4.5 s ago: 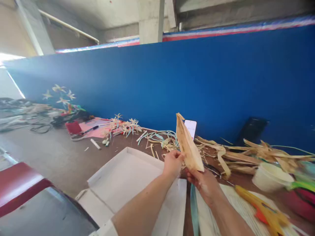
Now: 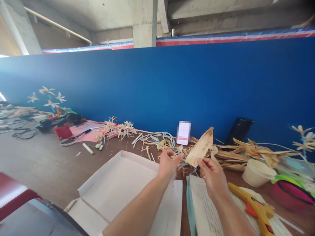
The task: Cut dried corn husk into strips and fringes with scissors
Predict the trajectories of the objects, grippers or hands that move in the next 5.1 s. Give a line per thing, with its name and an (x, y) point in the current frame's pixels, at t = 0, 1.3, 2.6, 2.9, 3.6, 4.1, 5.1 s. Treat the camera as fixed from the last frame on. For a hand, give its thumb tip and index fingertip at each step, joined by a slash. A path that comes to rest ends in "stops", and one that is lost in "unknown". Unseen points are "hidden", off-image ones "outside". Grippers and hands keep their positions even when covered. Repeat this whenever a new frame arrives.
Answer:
broad dried corn husk: (201, 148) (175, 150) (167, 146) (167, 147) (163, 147) stops
black-handled scissors: (198, 169) (198, 169) (198, 169) (191, 163) (190, 152) (175, 168) (165, 173)
left hand: (183, 154)/(176, 153) (187, 159)/(185, 155) (182, 156)/(179, 153) (181, 155)/(179, 153) (175, 149)/(174, 147) (172, 148)/(172, 146) (172, 148)/(173, 147)
right hand: (199, 159)/(197, 159) (191, 163)/(189, 168) (204, 162)/(206, 159) (199, 160)/(201, 157) (204, 154)/(202, 150) (196, 163)/(188, 159) (177, 171)/(176, 166)

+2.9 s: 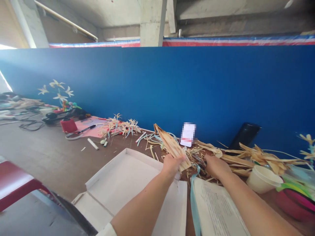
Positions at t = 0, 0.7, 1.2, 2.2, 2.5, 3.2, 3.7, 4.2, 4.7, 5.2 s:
black-handled scissors: (202, 165) (209, 153) (198, 165) (190, 170) (190, 171) (192, 170) (193, 171) (192, 172) (193, 173) (192, 175)
left hand: (187, 157)/(184, 154) (181, 150)/(179, 148) stops
right hand: (203, 162)/(204, 159) (210, 157)/(208, 153) (202, 165)/(194, 160) (183, 172)/(181, 167) (183, 171)/(180, 167) (185, 171)/(182, 166) (185, 171)/(182, 166) (185, 173)/(182, 167) (185, 175)/(182, 170) (186, 174)/(181, 173)

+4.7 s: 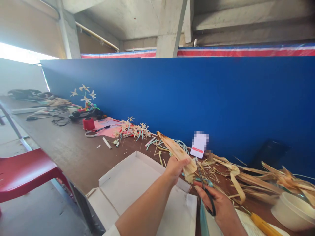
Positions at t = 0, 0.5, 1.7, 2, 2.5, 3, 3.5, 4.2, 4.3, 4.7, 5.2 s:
broad dried corn husk: (179, 154) (180, 154) (182, 154) (181, 154) (181, 153) (181, 153) (182, 154) (185, 156) (185, 156) (185, 155) (188, 155)
left hand: (193, 159)/(190, 157) (192, 159)/(190, 157) (194, 163)/(192, 159) (193, 163)/(192, 159) (194, 163)/(192, 159) (195, 164)/(193, 159) (195, 165)/(192, 160) (199, 172)/(196, 164) (198, 171)/(196, 164) (198, 171)/(197, 164) (197, 174)/(197, 164)
right hand: (196, 188)/(192, 183) (197, 188)/(191, 186) (197, 189)/(191, 187) (196, 189)/(191, 187) (197, 191)/(191, 188) (196, 190)/(191, 187) (197, 192)/(191, 186) (197, 190)/(192, 188) (196, 190)/(192, 187) (197, 191)/(192, 187) (199, 191)/(193, 191)

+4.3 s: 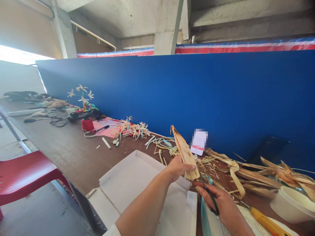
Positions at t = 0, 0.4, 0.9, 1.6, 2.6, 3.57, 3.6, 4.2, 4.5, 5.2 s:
broad dried corn husk: (185, 153) (185, 153) (188, 153) (191, 153) (191, 155) (190, 154) (191, 154) (192, 153) (193, 152) (195, 153)
left hand: (198, 168)/(196, 161) (198, 168)/(197, 161) (197, 171)/(197, 161) (197, 175)/(198, 163) (194, 176)/(198, 166) (194, 176)/(199, 163) (194, 176)/(199, 163) (195, 174)/(198, 164) (198, 174)/(198, 166) (198, 176)/(198, 168)
right hand: (197, 187)/(192, 184) (197, 188)/(193, 184) (200, 188)/(194, 187) (200, 187)/(195, 189) (199, 189)/(195, 191) (200, 190)/(194, 191) (200, 190)/(194, 191) (200, 188)/(195, 190) stops

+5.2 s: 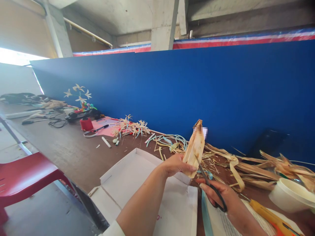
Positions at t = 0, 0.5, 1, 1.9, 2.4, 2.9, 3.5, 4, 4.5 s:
broad dried corn husk: (195, 149) (195, 149) (188, 146) (186, 141) (187, 141) (188, 142) (187, 141) (188, 141) (187, 139)
left hand: (197, 171)/(197, 164) (196, 171)/(197, 164) (196, 164)/(194, 159) (193, 160)/(191, 157) unknown
right hand: (201, 182)/(197, 184) (202, 183)/(196, 184) (201, 182)/(194, 180) (198, 184)/(192, 182) (199, 184)/(192, 182) (199, 183)/(193, 182) (199, 183)/(193, 180) stops

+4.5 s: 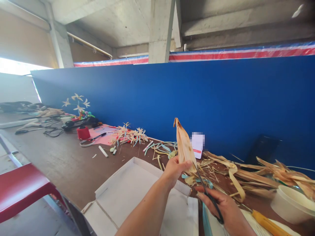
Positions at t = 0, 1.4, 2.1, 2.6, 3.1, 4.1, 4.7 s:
broad dried corn husk: (185, 147) (184, 147) (184, 149) (187, 151) (186, 152) (185, 156) (184, 156)
left hand: (193, 162)/(192, 160) (194, 162)/(192, 158) (194, 163)/(192, 157) (198, 166)/(196, 161) (195, 163)/(195, 159) (195, 162)/(193, 159) (193, 161)/(192, 159)

